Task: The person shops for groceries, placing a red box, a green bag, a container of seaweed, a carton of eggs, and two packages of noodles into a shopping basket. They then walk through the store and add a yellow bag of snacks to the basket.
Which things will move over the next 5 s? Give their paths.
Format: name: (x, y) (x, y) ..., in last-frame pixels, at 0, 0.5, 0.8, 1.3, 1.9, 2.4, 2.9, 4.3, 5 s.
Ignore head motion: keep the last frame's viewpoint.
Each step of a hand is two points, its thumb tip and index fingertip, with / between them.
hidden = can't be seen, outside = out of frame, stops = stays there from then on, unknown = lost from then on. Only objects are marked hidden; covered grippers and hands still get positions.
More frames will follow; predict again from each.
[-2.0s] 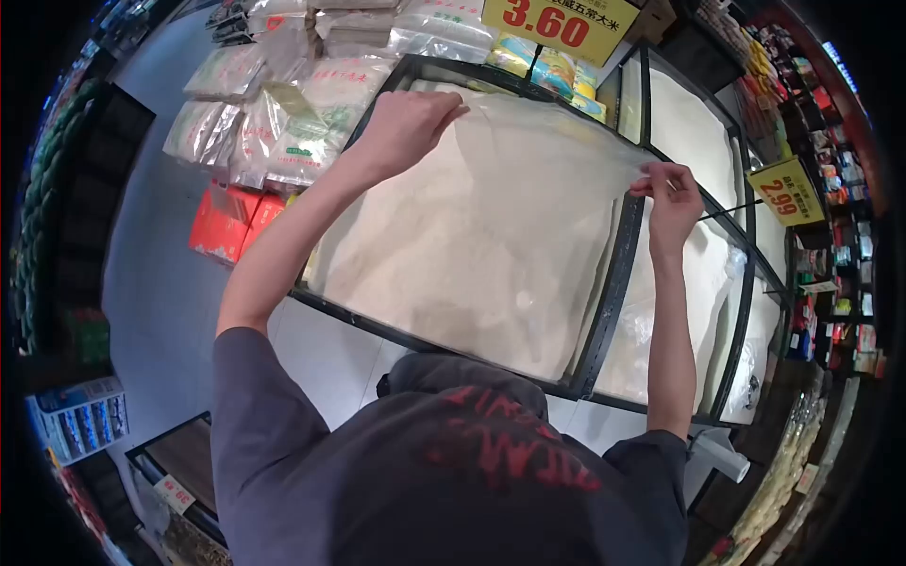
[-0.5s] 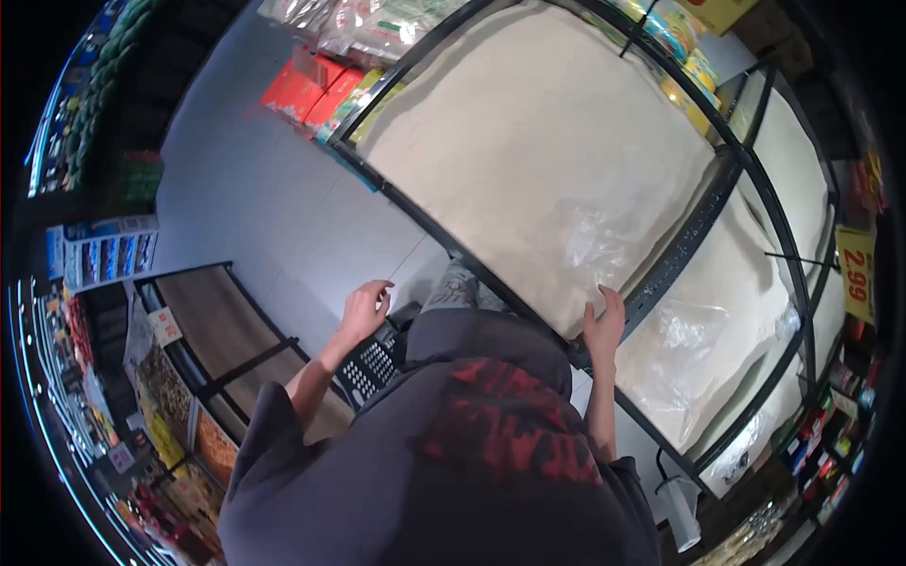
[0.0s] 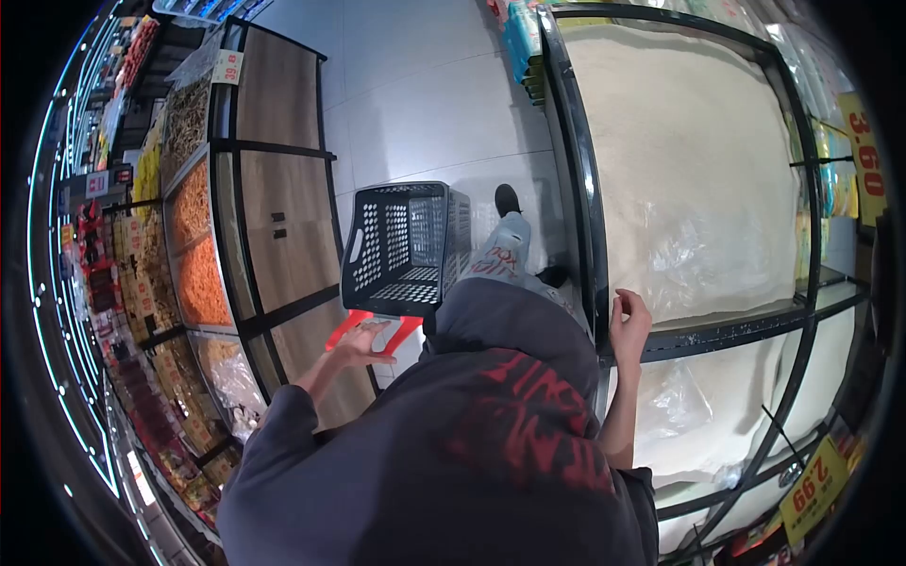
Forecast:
black shopping basket with red handle: (401, 252) (385, 247) (383, 240) (350, 141) outside outside outside outside outside
left hand: (393, 364)/(386, 319) (390, 365)/(391, 341) (374, 356)/(372, 352) (341, 238)/(338, 239) (345, 53)/(349, 44) (355, 7)/(353, 7) outside outside outside
right hand: (620, 302)/(620, 293) (575, 249)/(574, 243) (561, 218)/(560, 213) (514, 117)/(512, 116) outside (472, 4)/(476, 4) (445, 74)/(452, 79) outside outside

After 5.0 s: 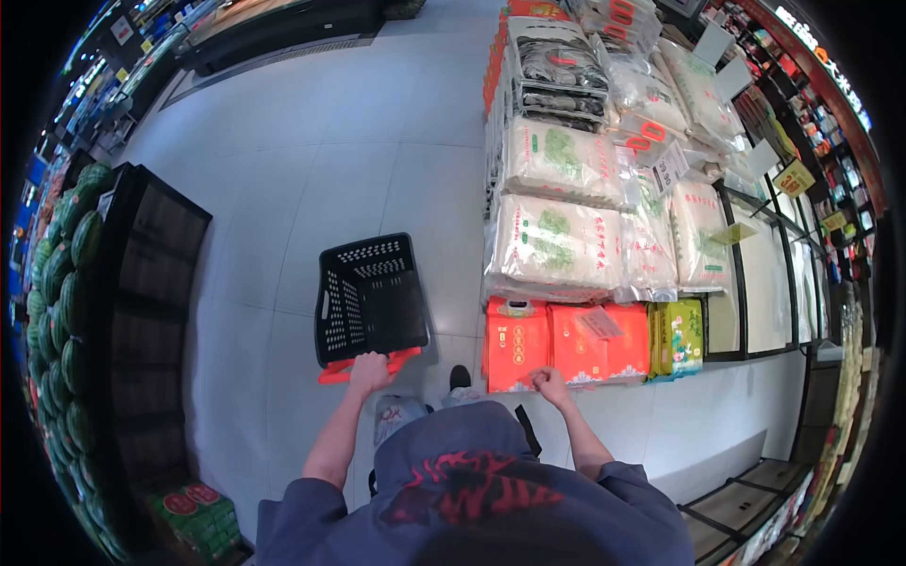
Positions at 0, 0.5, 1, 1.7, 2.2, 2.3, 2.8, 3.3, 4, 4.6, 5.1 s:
black shopping basket with red handle: (371, 300) (342, 211) (367, 159) (393, 178) (404, 217) (402, 217) (404, 215) (403, 200) (362, 186) (316, 197) (304, 202)
red box-shaped rice package: (517, 344) (517, 344) (517, 344) (517, 344) (517, 344) (515, 359) (518, 357) (514, 357) (447, 387) (371, 245) (316, 166)
left hand: (394, 373)/(384, 367) (371, 270)/(357, 265) (367, 207)/(357, 203) (353, 211)/(347, 211) (326, 236)/(324, 233) (327, 235)/(325, 232) (328, 235)/(325, 231) (329, 234)/(325, 232) (324, 236)/(325, 233) (304, 270)/(304, 267) (289, 256)/(282, 262)
right hand: (537, 378)/(531, 377) (482, 420)/(479, 419) (421, 358)/(420, 360) (420, 327)/(420, 326) (516, 303)/(515, 300) (513, 301)/(510, 298) (518, 310)/(514, 312) (515, 340)/(514, 341) (461, 365)/(459, 375) (332, 216)/(328, 221) (301, 130)/(307, 147)

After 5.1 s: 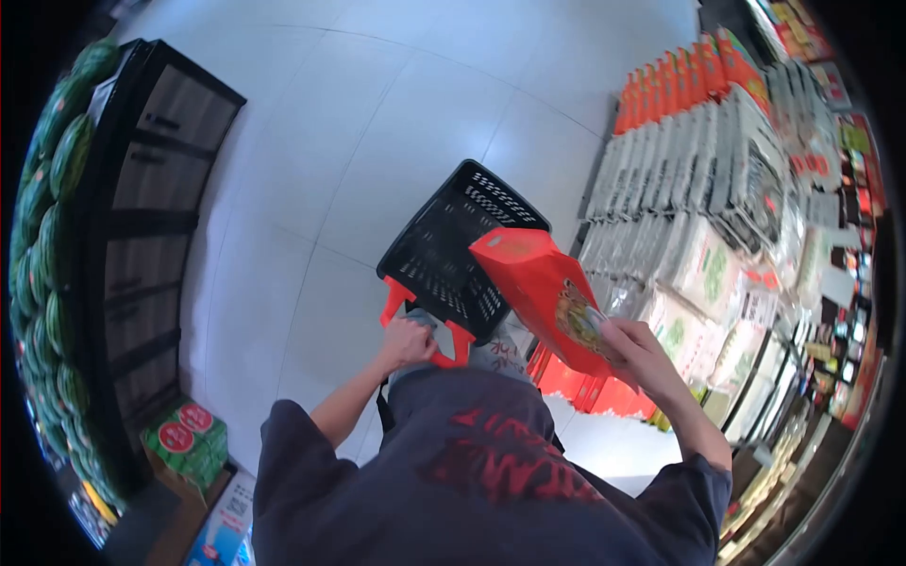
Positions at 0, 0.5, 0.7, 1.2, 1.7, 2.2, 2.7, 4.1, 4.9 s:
black shopping basket with red handle: (456, 249) (467, 239) (463, 234) (463, 228) (465, 226) (465, 226) (469, 217) (550, 133) (598, 58)
red box-shaped rice package: (545, 297) (483, 224) (487, 217) (476, 228) (459, 243) (466, 232) (473, 226) (569, 73) (569, 73)
left hand: (434, 340)/(419, 341) (427, 337)/(416, 342) (428, 338)/(415, 345) (433, 334)/(417, 337) (436, 330)/(421, 329) (437, 325)/(420, 327) (452, 298)/(438, 302) (527, 201)/(516, 202) (515, 62)/(524, 50)
right hand: (600, 329)/(589, 346) (495, 218)/(499, 234) (492, 202)/(495, 218) (463, 233)/(472, 242) (443, 253)/(449, 263) (445, 241)/(450, 254) (449, 243)/(455, 251) (541, 219)/(542, 196) (590, 100)/(596, 106)

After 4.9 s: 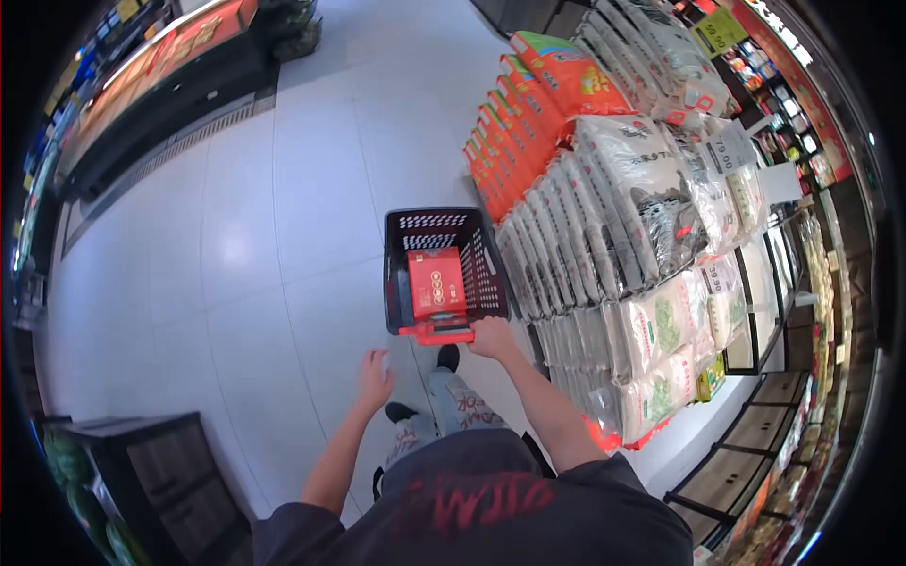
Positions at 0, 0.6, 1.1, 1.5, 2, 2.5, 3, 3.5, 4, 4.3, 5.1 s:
black shopping basket with red handle: (444, 272) (429, 148) (401, 84) (390, 55) (379, 15) outside outside outside outside outside outside
left hand: (388, 371)/(384, 350) (339, 353)/(342, 358) (321, 204)/(324, 209) (300, 107)/(302, 112) (322, 88)/(322, 94) (326, 57)/(325, 62) (299, 14)/(299, 16) outside outside outside outside
right hand: (470, 338)/(478, 334) (457, 195)/(460, 193) (434, 106)/(439, 107) (425, 68)/(430, 70) (400, 23)/(403, 25) outside outside outside outside outside outside

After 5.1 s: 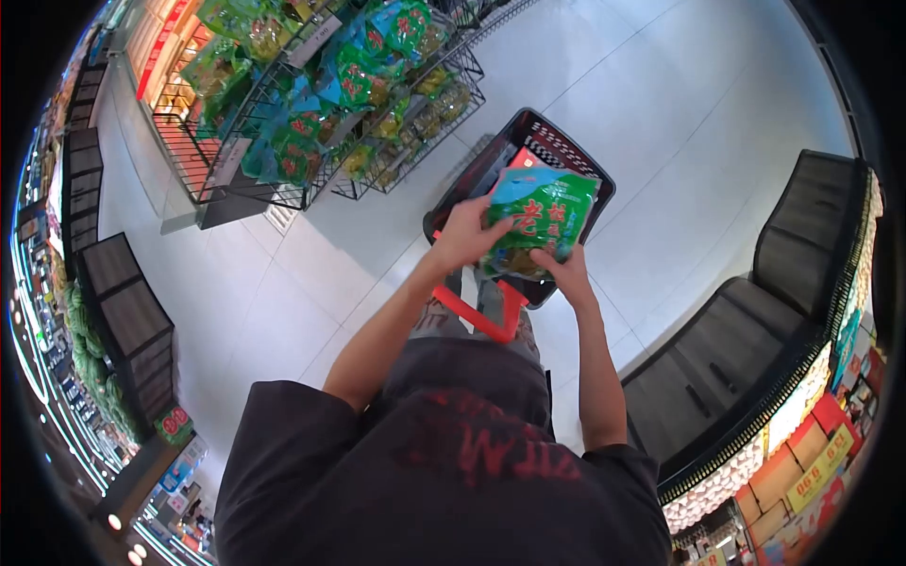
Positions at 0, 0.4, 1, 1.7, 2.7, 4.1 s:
black shopping basket with red handle: (518, 212) (516, 186) (517, 185) (520, 193) (558, 177) (689, 43)
green and blue bag of pickled vegetables: (537, 222) (545, 204) (512, 180) (486, 185) (620, 66) (620, 66)
left hand: (508, 224)/(507, 212) (468, 288)/(458, 293) (466, 286)/(454, 290) (461, 299)/(455, 301) (502, 230)/(488, 230) outside
right hand: (530, 257)/(534, 238) (537, 223)/(543, 223) (505, 194)/(510, 197) (465, 203)/(469, 196) (493, 268)/(506, 248) (692, 81)/(701, 88)

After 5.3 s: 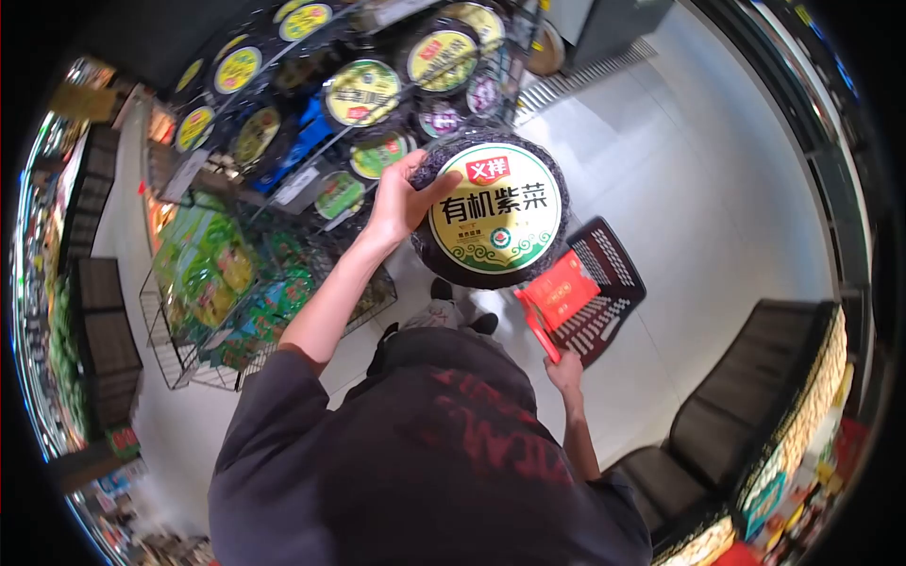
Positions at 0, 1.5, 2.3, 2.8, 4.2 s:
black shopping basket with red handle: (583, 294) (586, 276) (661, 252) (712, 220) (802, 184)
round seaweed pack with yellow label: (490, 208) (567, 256) hidden hidden hidden
left hand: (461, 177)/(452, 173) (556, 338)/(548, 336) (620, 293)/(608, 290) (706, 255)/(693, 250) (805, 199)/(796, 194)
right hand: (548, 358)/(553, 354) (565, 258)/(576, 267) (625, 315)/(618, 301) (688, 268)/(688, 275) (798, 205)/(798, 208)

